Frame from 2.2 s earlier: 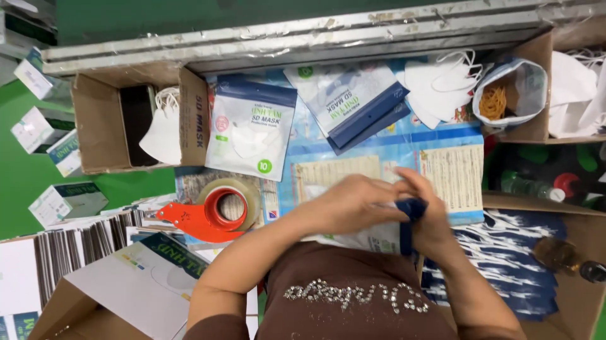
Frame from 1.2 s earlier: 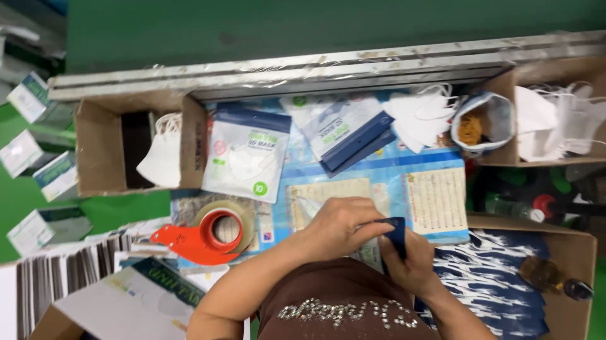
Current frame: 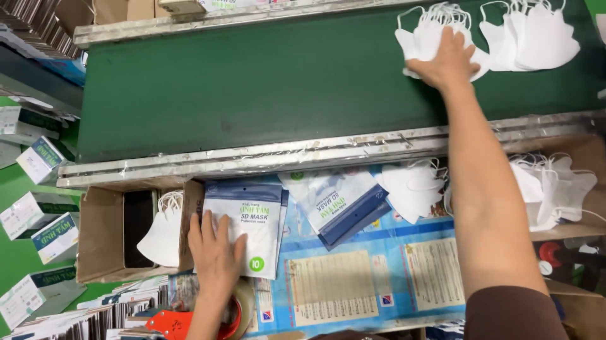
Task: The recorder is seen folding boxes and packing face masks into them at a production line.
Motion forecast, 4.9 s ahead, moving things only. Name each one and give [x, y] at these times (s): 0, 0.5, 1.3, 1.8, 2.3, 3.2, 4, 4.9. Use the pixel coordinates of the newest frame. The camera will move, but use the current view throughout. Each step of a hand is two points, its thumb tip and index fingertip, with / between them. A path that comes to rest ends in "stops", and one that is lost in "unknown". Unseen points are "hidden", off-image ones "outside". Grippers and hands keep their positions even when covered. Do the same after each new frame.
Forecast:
white and blue mask pouch: [242, 229] [243, 250] stops
white and blue mask pouch: [333, 203] [333, 203] [333, 203] [333, 203] [335, 206] [340, 212] [356, 292] outside
bunch of white face masks: [440, 42] [358, 241] [354, 299] [367, 337] [415, 260] [411, 249] [400, 301] hidden
left hand: [242, 237]/[225, 216] [346, 250]/[345, 230] [348, 309]/[350, 287] [352, 328]/[363, 310] [347, 231]/[348, 226] [361, 251]/[363, 240] [396, 331]/[391, 315] [398, 336]/[388, 329]
right hand: [408, 68]/[441, 26] [377, 263]/[373, 231] [367, 315]/[370, 286] [366, 315]/[362, 279] [389, 261]/[381, 249] [383, 262]/[380, 247] [383, 312]/[383, 293] [404, 333]/[402, 316]

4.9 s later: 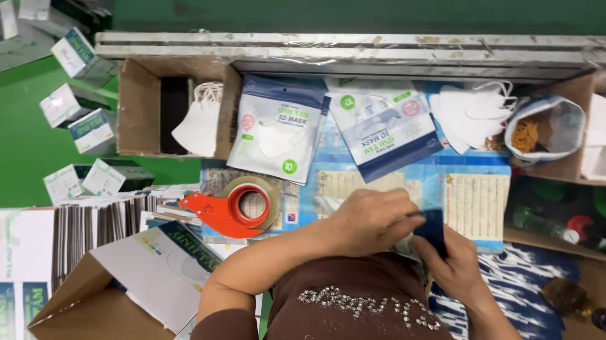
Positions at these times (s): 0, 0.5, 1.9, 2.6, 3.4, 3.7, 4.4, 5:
white and blue mask pouch: [388, 229] [361, 198] [268, 135] stops
white and blue mask pouch: [383, 127] [383, 127] [383, 127] [383, 127] [372, 125] [371, 124] [387, 164] [391, 233]
bunch of white face masks: hidden outside [385, 226] [374, 235] [458, 188] [456, 187] [455, 200] hidden
left hand: [418, 224]/[409, 218] [342, 180]/[331, 155] [355, 210]/[360, 180] [366, 242]/[373, 217] [375, 165]/[378, 158] [379, 165]/[379, 162] [411, 208]/[404, 206] [428, 274]/[431, 242]
right hand: [418, 238]/[419, 224] [411, 198]/[407, 202] [373, 223]/[378, 203] [381, 235]/[382, 209] [431, 182]/[419, 173] [421, 190]/[421, 175] [417, 205]/[412, 191] [416, 232]/[412, 227]

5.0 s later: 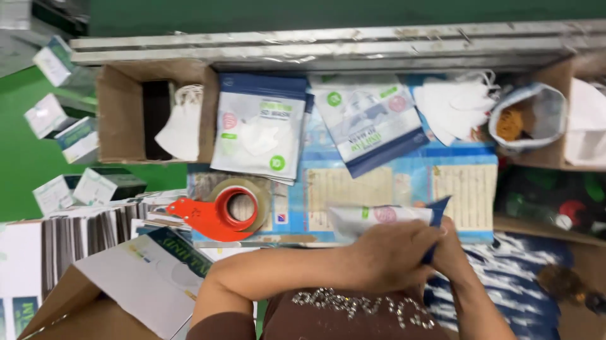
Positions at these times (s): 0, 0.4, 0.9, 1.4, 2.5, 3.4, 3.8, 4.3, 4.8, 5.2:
white and blue mask pouch: [388, 225] [387, 239] [380, 224] [370, 225] [267, 134] [254, 139] stops
white and blue mask pouch: [367, 121] [367, 121] [367, 121] [367, 121] [367, 121] [367, 121] [367, 121] [367, 121] [368, 135] [376, 126]
bunch of white face masks: hidden hidden hidden hidden outside [373, 193] [384, 225] [364, 231] [446, 189] [444, 187]
left hand: [426, 264]/[428, 231] [397, 223]/[396, 221] [387, 208]/[386, 207] [403, 221]/[398, 214] [258, 120]/[227, 97] [363, 205]/[362, 179] [342, 213]/[362, 190] [358, 240]/[364, 220] [374, 175]/[379, 161] [376, 167]/[376, 164]
right hand: [414, 225]/[410, 219] [415, 238]/[428, 207] [412, 223]/[412, 202] [400, 228]/[398, 221] [340, 38]/outside [372, 225]/[387, 171] [386, 243]/[397, 209] [374, 230]/[376, 205] [420, 195]/[415, 182] [414, 195]/[418, 177]

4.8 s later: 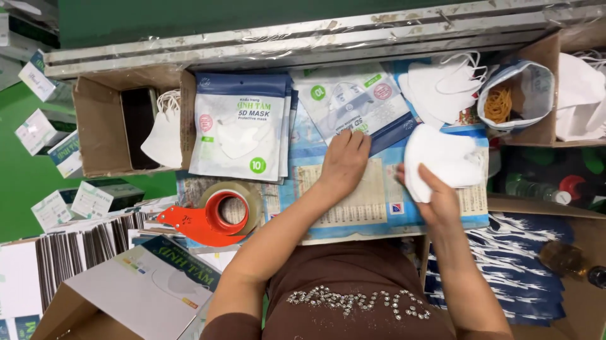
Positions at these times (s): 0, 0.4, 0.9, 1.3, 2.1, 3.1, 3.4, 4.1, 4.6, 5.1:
white and blue mask pouch: [354, 109] [355, 102] [371, 110] [369, 154] [385, 222] [372, 232] [367, 224] [347, 207] [259, 115] [325, 139]
bunch of white face masks: [443, 161] [441, 159] [427, 169] [400, 206] hidden hidden hidden hidden hidden hidden
left hand: [368, 153]/[372, 138] [371, 144]/[370, 141] [370, 149]/[371, 143] [394, 193]/[389, 175] [406, 216]/[412, 195] [396, 234]/[395, 224] [397, 236]/[395, 227] [328, 180]/[318, 173] [236, 118]/[211, 105] [276, 182]/[217, 128]
right hand: [417, 169]/[411, 157] [411, 170]/[414, 151] [394, 170]/[392, 155] [393, 197]/[398, 176] [410, 220]/[409, 207] [397, 228]/[398, 220] [392, 225]/[394, 217] [376, 210]/[378, 207] [291, 130]/[304, 112] [340, 182]/[345, 161]

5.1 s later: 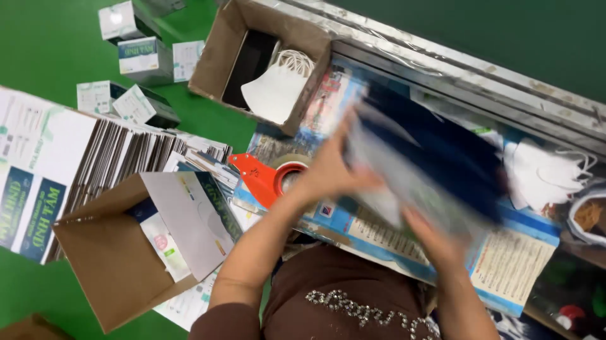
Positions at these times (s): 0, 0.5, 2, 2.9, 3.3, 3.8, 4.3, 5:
white and blue mask pouch: [417, 170] [441, 231] [158, 235] hidden hidden hidden hidden hidden
bunch of white face masks: hidden hidden hidden outside [433, 179] [443, 232] [499, 278] [433, 295]
left hand: [377, 184]/[351, 110] [403, 250]/[405, 206] [154, 250]/[149, 239] unknown
right hand: [403, 212]/[414, 196] [412, 269]/[435, 246] [397, 275]/[398, 253] [600, 32]/outside [489, 195]/[488, 173] [437, 261]/[456, 241] [494, 298]/[494, 261] [434, 284]/[443, 265]

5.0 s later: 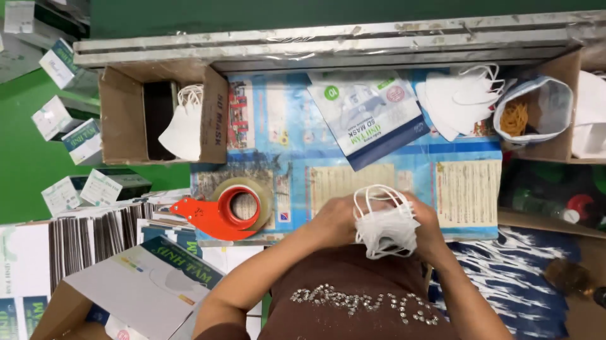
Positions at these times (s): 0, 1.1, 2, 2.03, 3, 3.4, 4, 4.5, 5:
white and blue mask pouch: [369, 119] [363, 105] [364, 116] [373, 111] [371, 196] [339, 197] [376, 209] [369, 190] [284, 122]
bunch of white face masks: [385, 225] [463, 157] [432, 170] [431, 169] [428, 186] hidden hidden hidden hidden
left hand: [371, 229]/[378, 212] [375, 149]/[379, 135] [378, 142]/[374, 141] [382, 150]/[378, 147] [377, 179]/[371, 179] [386, 200]/[387, 197] [384, 196]/[377, 193] [355, 160]/[350, 158] [276, 114]/[257, 104]
right hand: [386, 215]/[385, 193] [410, 173]/[407, 161] [393, 173]/[392, 159] [397, 173]/[395, 158] [397, 208]/[401, 179] [375, 219]/[370, 206] [394, 201]/[398, 183] [392, 206]/[397, 208] [405, 179]/[405, 183]

